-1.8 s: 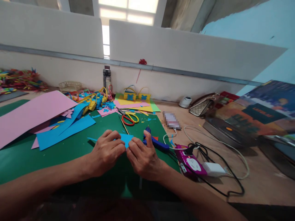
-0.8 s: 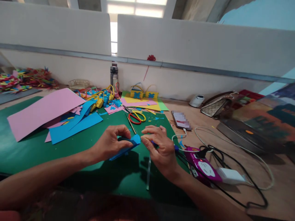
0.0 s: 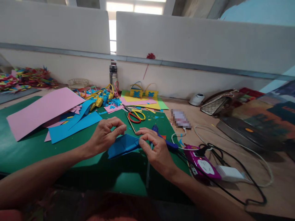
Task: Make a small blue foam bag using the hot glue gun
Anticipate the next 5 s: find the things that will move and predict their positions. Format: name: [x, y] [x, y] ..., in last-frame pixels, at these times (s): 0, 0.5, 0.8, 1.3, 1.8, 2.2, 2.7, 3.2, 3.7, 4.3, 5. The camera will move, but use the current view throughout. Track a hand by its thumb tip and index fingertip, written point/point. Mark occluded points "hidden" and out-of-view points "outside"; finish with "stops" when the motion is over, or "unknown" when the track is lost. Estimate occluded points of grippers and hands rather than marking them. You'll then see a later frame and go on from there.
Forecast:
blue foam bag piece: [124, 146] [127, 142] [131, 142] [128, 141] [129, 141] [129, 140] [126, 131] [125, 137] [130, 135] [137, 122] [122, 167]
left hand: [125, 125]/[122, 133] [130, 132]/[130, 134] [137, 149]/[136, 151] [134, 143]/[133, 147] [135, 145]/[132, 148] [135, 145]/[132, 147] [131, 135]/[131, 136] [127, 130]/[131, 127] [132, 145]/[142, 140] [127, 121]/[124, 110] [132, 151]/[120, 150]
right hand: [139, 139]/[141, 146] [141, 137]/[141, 143] [138, 141]/[137, 146] [138, 143]/[135, 147] [140, 145]/[136, 151] [143, 142]/[140, 149] [151, 141]/[150, 149] [148, 133]/[144, 132] [139, 139]/[135, 142] [141, 132]/[140, 131] [141, 134]/[135, 138]

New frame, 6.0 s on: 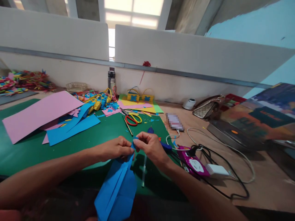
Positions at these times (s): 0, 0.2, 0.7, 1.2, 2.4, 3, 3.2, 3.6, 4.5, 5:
blue foam bag piece: [117, 187] [116, 187] [114, 190] [113, 191] [119, 189] [122, 186] [124, 185] [129, 182] [125, 189] [122, 189]
left hand: [135, 152]/[130, 159] [135, 152]/[129, 159] [133, 149]/[126, 155] [131, 149]/[124, 152] [132, 145]/[126, 151] [133, 141]/[128, 150] [132, 141]/[129, 149] [132, 138]/[130, 147] [133, 143]/[128, 151] [131, 142]/[125, 150]
right hand: [133, 139]/[136, 144] [135, 135]/[137, 146] [134, 141]/[133, 145] [134, 142]/[133, 146] [134, 141]/[131, 144] [136, 143]/[129, 141] [137, 143]/[128, 139] [134, 143]/[127, 138] [134, 142]/[135, 147] [132, 142]/[134, 149]

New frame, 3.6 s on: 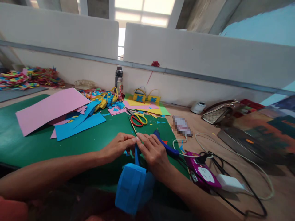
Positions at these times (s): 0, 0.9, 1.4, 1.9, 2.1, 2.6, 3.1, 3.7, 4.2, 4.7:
blue foam bag piece: [134, 187] [130, 193] [127, 193] [130, 196] [131, 189] [131, 185] [132, 162] [139, 153] [138, 155] [140, 156]
left hand: [139, 140]/[136, 149] [139, 146]/[133, 153] [138, 145]/[131, 152] [139, 142]/[131, 152] [140, 143]/[134, 153] [135, 179]/[139, 172] [131, 154]/[134, 148] [135, 146]/[136, 139] [136, 145]/[140, 137] [135, 146]/[137, 144]
right hand: [141, 146]/[134, 139] [140, 144]/[141, 150] [139, 145]/[140, 152] [140, 144]/[142, 153] [142, 139]/[144, 149] [143, 135]/[145, 148] [144, 138]/[143, 140] [143, 144]/[142, 139] [140, 145]/[140, 138] [143, 141]/[141, 137]

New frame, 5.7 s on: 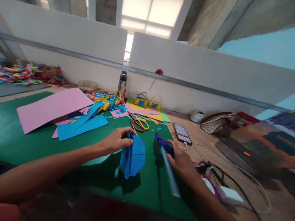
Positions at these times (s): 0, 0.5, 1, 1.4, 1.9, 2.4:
blue foam bag piece: [132, 155] [132, 155] [130, 156] [137, 161] [140, 162] [139, 164]
dark blue hot glue gun: [165, 146] [180, 156] [175, 161] [175, 141] [166, 137] [166, 139]
left hand: [133, 142]/[136, 138] [132, 141]/[136, 138] [129, 142]/[134, 138] [133, 152]/[138, 143] [134, 153]/[137, 145] [134, 157]/[136, 147]
right hand: [167, 150]/[165, 141] [171, 166]/[164, 158] [165, 173]/[160, 163] [157, 154]/[157, 144] [149, 150]/[152, 145] [149, 150]/[151, 147]

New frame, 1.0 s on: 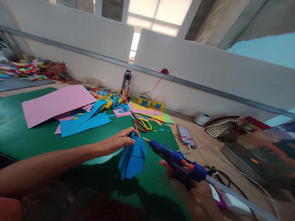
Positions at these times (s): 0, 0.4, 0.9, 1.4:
blue foam bag piece: [133, 157] [140, 162] [142, 164] [142, 165]
dark blue hot glue gun: [179, 165] [180, 143] [170, 139] [171, 141]
left hand: [132, 143]/[137, 139] [135, 153]/[140, 143] [137, 154]/[140, 146] [137, 158]/[139, 147]
right hand: [169, 177]/[163, 165] [161, 156]/[161, 146] [153, 151]/[156, 146] [152, 152]/[154, 148]

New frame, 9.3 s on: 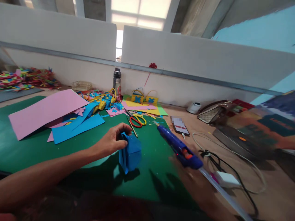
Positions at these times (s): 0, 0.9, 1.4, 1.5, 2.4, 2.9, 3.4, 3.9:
blue foam bag piece: [130, 152] [131, 157] [131, 156] [129, 152] [132, 169] [136, 175] [135, 175] [135, 178]
dark blue hot glue gun: [181, 150] [157, 142] stops
small blue foam strip: hidden [137, 145] [137, 145] [137, 145] [137, 145] [137, 145] [137, 145] [138, 154]
left hand: [126, 144]/[132, 133] [122, 154]/[138, 134] [120, 159]/[144, 151] [122, 157]/[143, 144] [122, 173]/[147, 160] [126, 171]/[142, 155] [127, 170]/[141, 155] [129, 169]/[141, 155]
right hand: [172, 153]/[172, 140] [147, 148]/[141, 145] [150, 130]/[151, 131] [150, 127]/[153, 123] [139, 130]/[140, 126] [137, 132]/[137, 131] [144, 135]/[142, 131] [138, 142]/[135, 144]

